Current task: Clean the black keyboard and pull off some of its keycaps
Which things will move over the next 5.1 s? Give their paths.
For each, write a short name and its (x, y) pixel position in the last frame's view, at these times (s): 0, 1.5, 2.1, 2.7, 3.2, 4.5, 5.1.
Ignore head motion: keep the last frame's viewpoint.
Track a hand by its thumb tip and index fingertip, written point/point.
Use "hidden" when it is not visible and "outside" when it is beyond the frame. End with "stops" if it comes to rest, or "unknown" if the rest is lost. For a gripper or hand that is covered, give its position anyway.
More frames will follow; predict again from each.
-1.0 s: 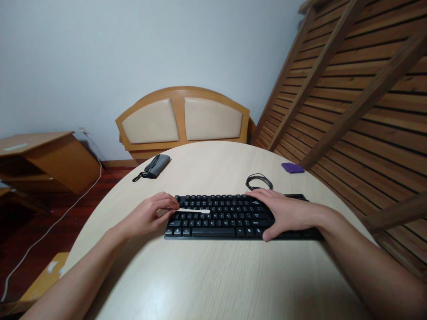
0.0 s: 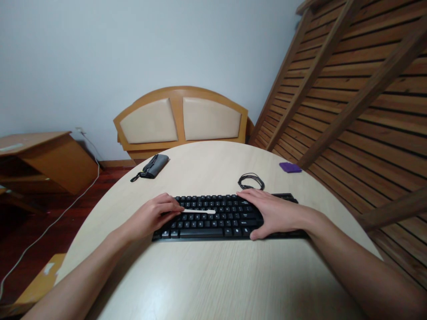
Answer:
black keyboard: (229, 217) (217, 217) (202, 219) (201, 219) (201, 219) (199, 216) (198, 216)
white toothbrush: (194, 212) (208, 212) (214, 214) (215, 202) (230, 210) (268, 204) (261, 212)
left hand: (179, 211)/(186, 213) (186, 216)/(201, 213) (190, 218)/(205, 214) (192, 216)/(205, 207) (214, 240)/(225, 221) (207, 233)/(221, 223) (207, 234)/(219, 225)
right hand: (253, 239)/(234, 196) (252, 246)/(234, 193) (235, 243)/(222, 196) (224, 204)/(221, 209) (230, 187)/(228, 196) (267, 206)/(269, 210) (263, 215)/(265, 218)

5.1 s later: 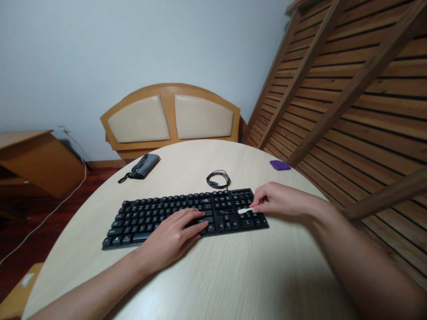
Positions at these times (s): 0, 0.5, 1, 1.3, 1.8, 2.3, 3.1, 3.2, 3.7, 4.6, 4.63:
black keyboard: (187, 216) (187, 216) (188, 216) (190, 216) (204, 216) (213, 216) (224, 216) (225, 215) (229, 215) stops
white toothbrush: (251, 209) (267, 207) (264, 207) (252, 208) (228, 214) (231, 215) (232, 215) (228, 216) (213, 218) (200, 220) (197, 220)
left hand: (198, 233)/(210, 224) (197, 233)/(210, 223) (180, 239)/(185, 196) (165, 242)/(171, 194) (181, 246)/(184, 193) (177, 250)/(181, 194) (175, 247)/(177, 189) (176, 247)/(179, 190) (181, 246)/(182, 190) (158, 253)/(166, 189) (158, 252)/(165, 189)
right hand: (253, 212)/(254, 215) (271, 211)/(271, 212) (266, 209)/(267, 212) (254, 210)/(255, 213) (235, 214)/(228, 217) (238, 215)/(231, 219) (239, 216)/(233, 218) (236, 217)/(229, 220) (229, 220)/(212, 219) (212, 223)/(199, 221) (211, 224)/(197, 221)

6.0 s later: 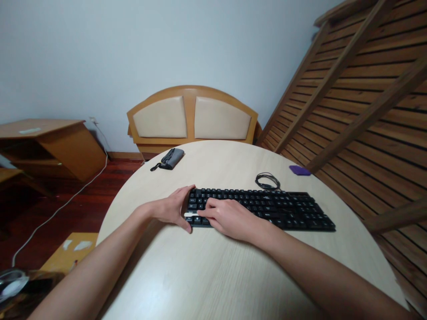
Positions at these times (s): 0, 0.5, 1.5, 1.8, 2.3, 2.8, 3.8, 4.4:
white toothbrush: (196, 214) (220, 215) (213, 215) (196, 214) (222, 216) (252, 217) (296, 218) (317, 220)
right hand: (209, 218)/(199, 217) (232, 220)/(219, 217) (227, 219)/(214, 216) (208, 217)/(199, 216) (235, 219)/(223, 216) (267, 220)/(252, 217) (312, 223)/(295, 217) (332, 223)/(315, 219)

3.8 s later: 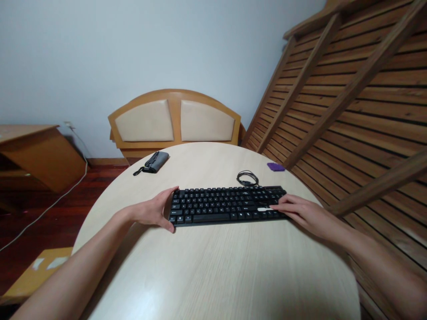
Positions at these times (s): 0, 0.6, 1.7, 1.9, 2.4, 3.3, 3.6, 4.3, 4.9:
black keyboard: (232, 204) (231, 205) (232, 205) (232, 206) (232, 205) (231, 204) (231, 205) (222, 201) (212, 200)
white toothbrush: (270, 209) (287, 209) (297, 201) (299, 205) (217, 219) (220, 218) (240, 216) (245, 211) (263, 184)
left hand: (172, 231)/(179, 186) (173, 232)/(180, 186) (172, 231)/(180, 186) (172, 231)/(180, 186) (171, 233)/(178, 185) (175, 230)/(178, 183) (176, 230)/(180, 182) (181, 221)/(182, 178) (172, 218)/(175, 177)
right hand: (282, 211)/(269, 208) (298, 210)/(286, 208) (309, 207)/(296, 204) (307, 208)/(295, 207) (227, 222)/(217, 221) (231, 220)/(221, 220) (252, 215)/(240, 217) (256, 210)/(245, 212) (266, 185)/(261, 183)

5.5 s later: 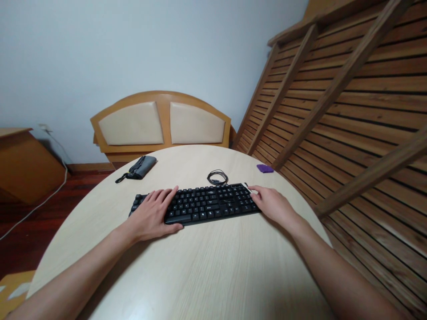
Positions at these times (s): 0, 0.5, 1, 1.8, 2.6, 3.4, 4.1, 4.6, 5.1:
black keyboard: (199, 204) (186, 197) (186, 196) (186, 197) hidden (187, 196) stops
white toothbrush: (252, 191) (232, 179) (239, 180) (237, 180) (248, 198) (236, 185) (241, 196) (235, 183) (232, 181)
left hand: (182, 225)/(179, 186) (197, 212)/(191, 178) (204, 208)/(202, 184) (203, 207)/(199, 187) unknown
right hand: (252, 193)/(248, 189) (232, 180)/(227, 178) (240, 182)/(236, 180) (240, 184)/(236, 181) (257, 203)/(252, 205) (237, 187)/(234, 186) (245, 197)/(242, 204) (237, 184)/(231, 181) (235, 183)/(230, 179)

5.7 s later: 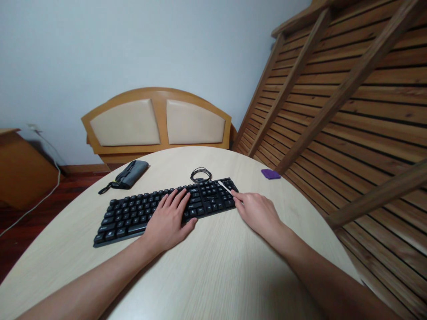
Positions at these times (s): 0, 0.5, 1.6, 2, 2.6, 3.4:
white toothbrush: (230, 192) (233, 203) (228, 200) (221, 195) (225, 203) (232, 189)
right hand: (237, 199)/(232, 194) (241, 211)/(239, 209) (238, 212)/(233, 206) (228, 205)/(224, 196) (238, 219)/(230, 207) (239, 199)/(236, 194)

